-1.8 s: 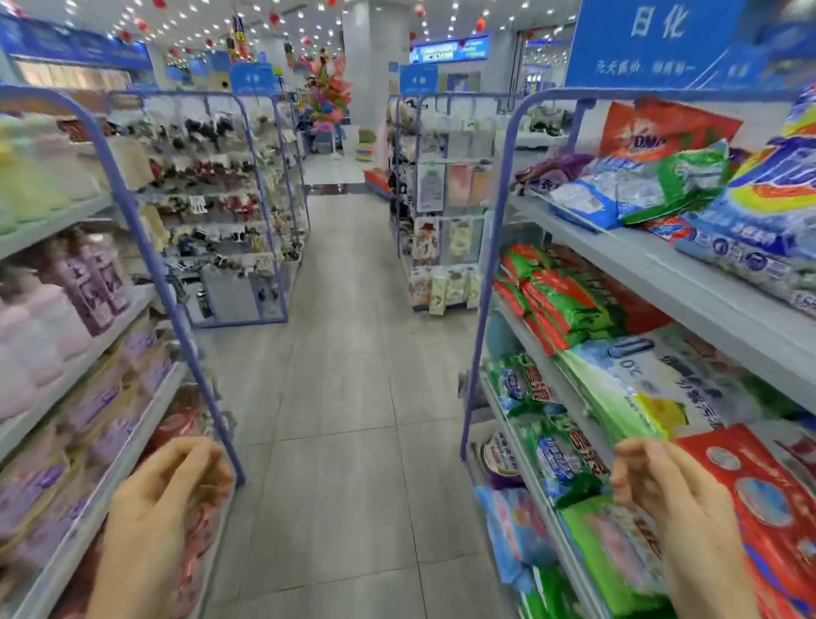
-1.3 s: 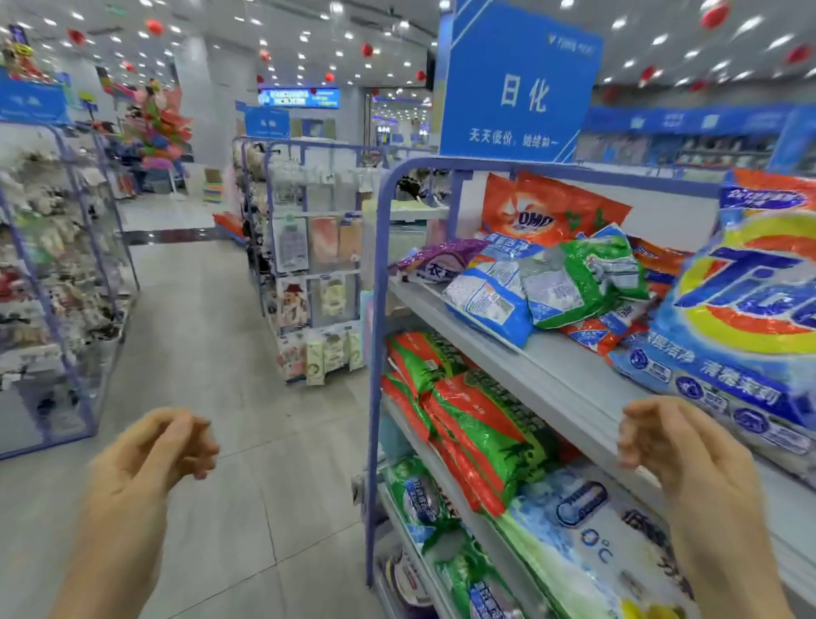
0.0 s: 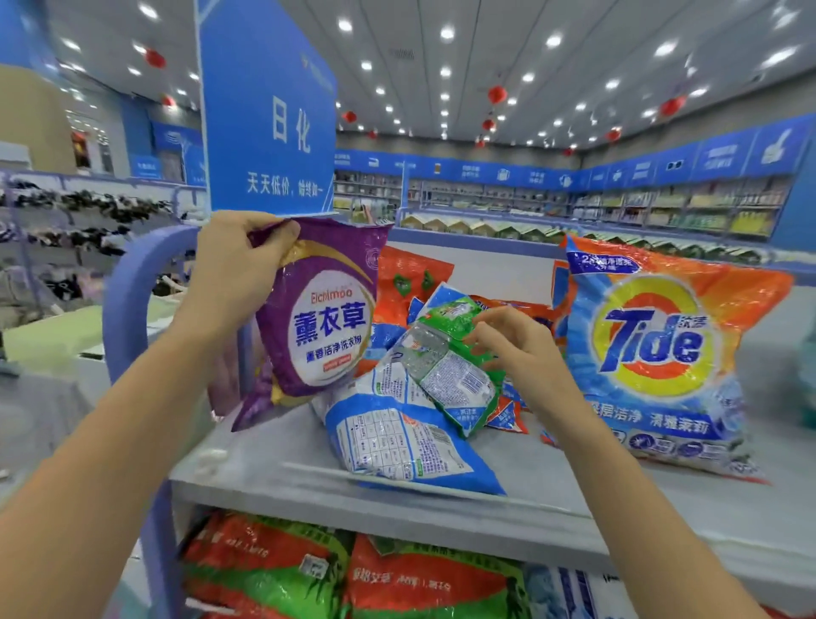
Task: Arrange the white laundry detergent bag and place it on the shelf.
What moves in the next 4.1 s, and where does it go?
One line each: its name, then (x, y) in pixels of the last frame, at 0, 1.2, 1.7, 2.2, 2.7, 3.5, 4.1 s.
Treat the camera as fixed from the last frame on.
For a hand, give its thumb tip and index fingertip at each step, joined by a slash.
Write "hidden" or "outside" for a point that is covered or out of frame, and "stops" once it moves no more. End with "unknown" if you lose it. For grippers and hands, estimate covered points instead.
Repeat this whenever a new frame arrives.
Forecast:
purple lavender detergent bag: (316, 319) (525, 313) (805, 438) outside outside outside outside
left hand: (297, 220)/(303, 241) (470, 319)/(485, 303) (721, 450)/(724, 450) outside outside outside outside
right hand: (470, 324)/(466, 326) (611, 221)/(581, 241) outside outside outside outside outside

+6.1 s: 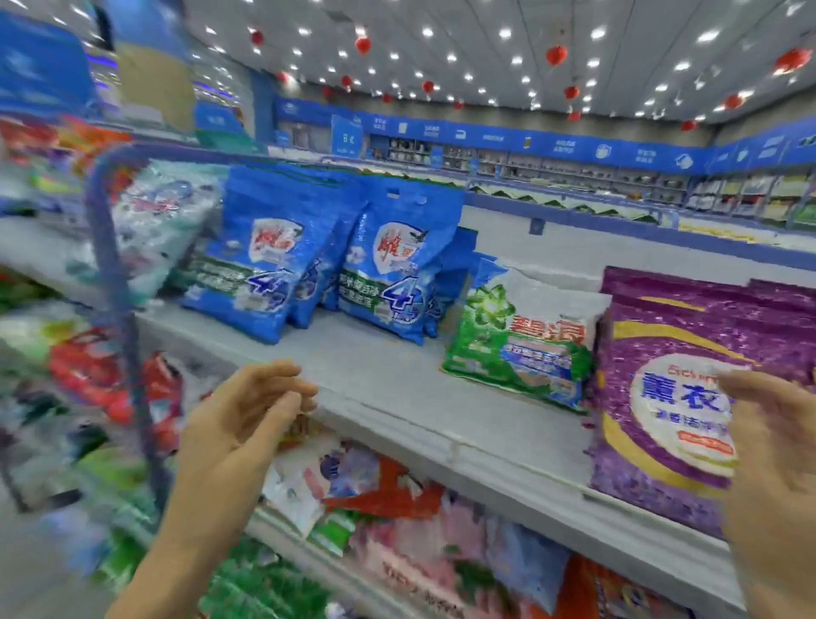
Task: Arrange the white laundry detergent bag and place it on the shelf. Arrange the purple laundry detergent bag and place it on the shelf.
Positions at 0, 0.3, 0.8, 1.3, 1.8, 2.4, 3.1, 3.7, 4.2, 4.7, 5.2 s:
green and white Ariel detergent bag: hidden (15, 181) (15, 181) (15, 181) (15, 181) (31, 177) (18, 170) outside outside outside outside
left hand: (306, 389)/(311, 374) outside outside outside outside outside outside outside outside outside outside

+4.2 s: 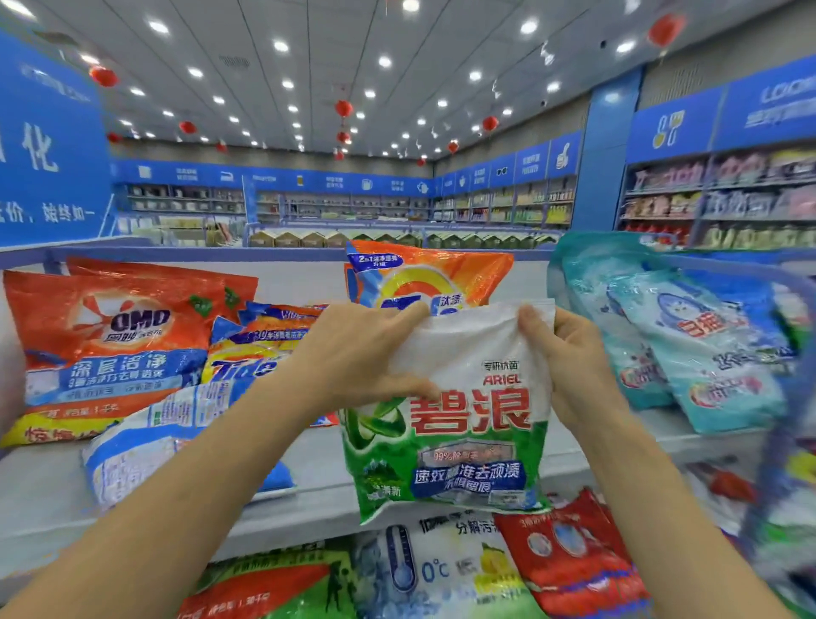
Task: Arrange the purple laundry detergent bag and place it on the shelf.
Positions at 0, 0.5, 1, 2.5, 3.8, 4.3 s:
green and white Ariel detergent bag: (453, 408) (766, 441) outside outside outside hidden
left hand: (450, 395)/(425, 308) (737, 553)/(638, 451) outside outside outside outside
right hand: (518, 307)/(503, 321) outside outside outside outside outside

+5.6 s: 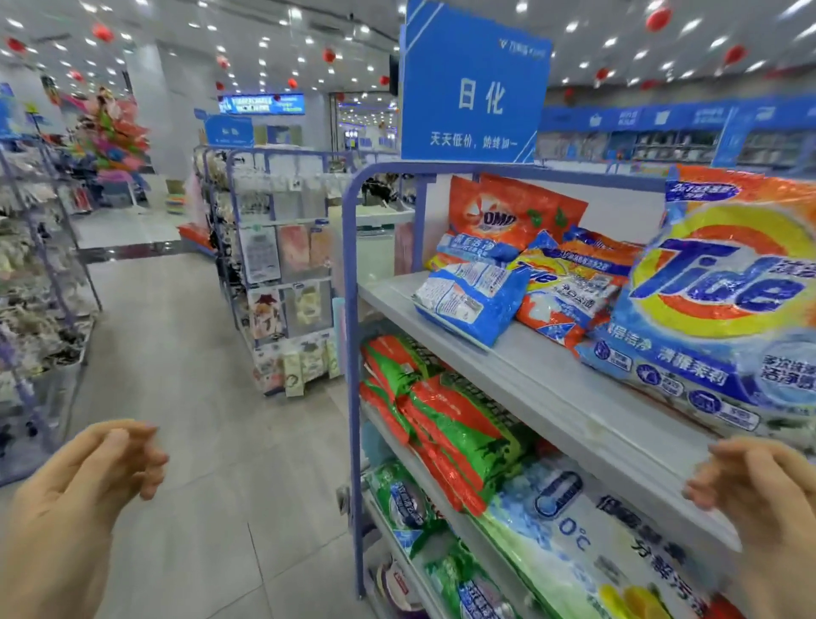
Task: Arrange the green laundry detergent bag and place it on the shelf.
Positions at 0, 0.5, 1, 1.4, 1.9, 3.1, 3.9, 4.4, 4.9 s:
blue Diao detergent bag: (472, 297) (472, 297) (466, 294) (457, 276) (470, 255) (526, 239) (571, 282) (562, 237) (551, 218)
right hand: (741, 453)/(703, 452) (489, 322)/(476, 294) (486, 323)/(481, 304) (484, 229)/(489, 229) (494, 191)/(509, 197) (626, 127)/(613, 157) (638, 202)/(629, 204) (632, 211)/(633, 222) (616, 158)/(604, 160)

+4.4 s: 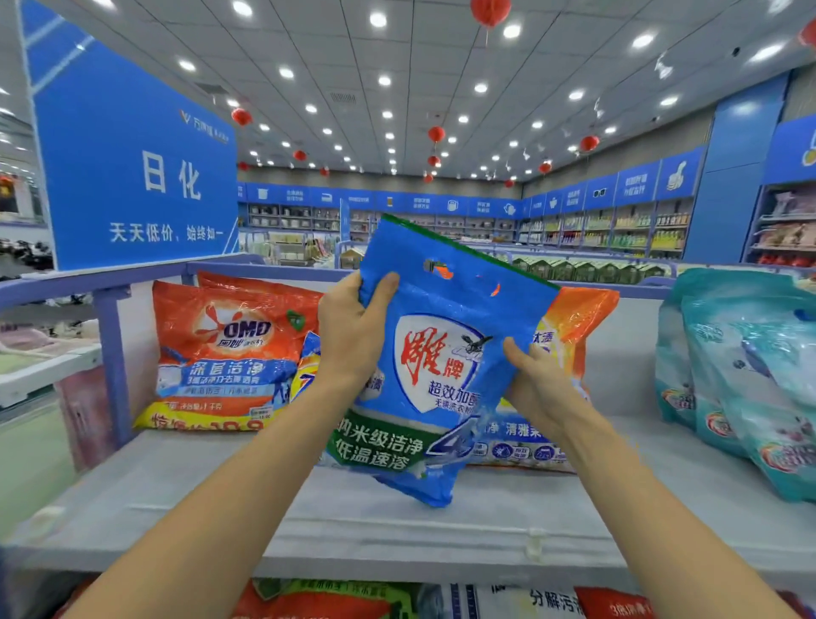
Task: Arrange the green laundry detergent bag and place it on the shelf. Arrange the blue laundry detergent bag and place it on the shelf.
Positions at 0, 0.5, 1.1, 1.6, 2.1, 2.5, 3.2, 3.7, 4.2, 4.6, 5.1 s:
blue Diao detergent bag: (433, 364) (440, 352) outside outside outside outside outside outside stops
left hand: (392, 273)/(369, 312) (325, 291)/(369, 293) outside outside outside outside outside outside outside outside outside
right hand: (499, 330)/(482, 335) (500, 291)/(493, 294) outside outside outside outside outside outside outside outside outside

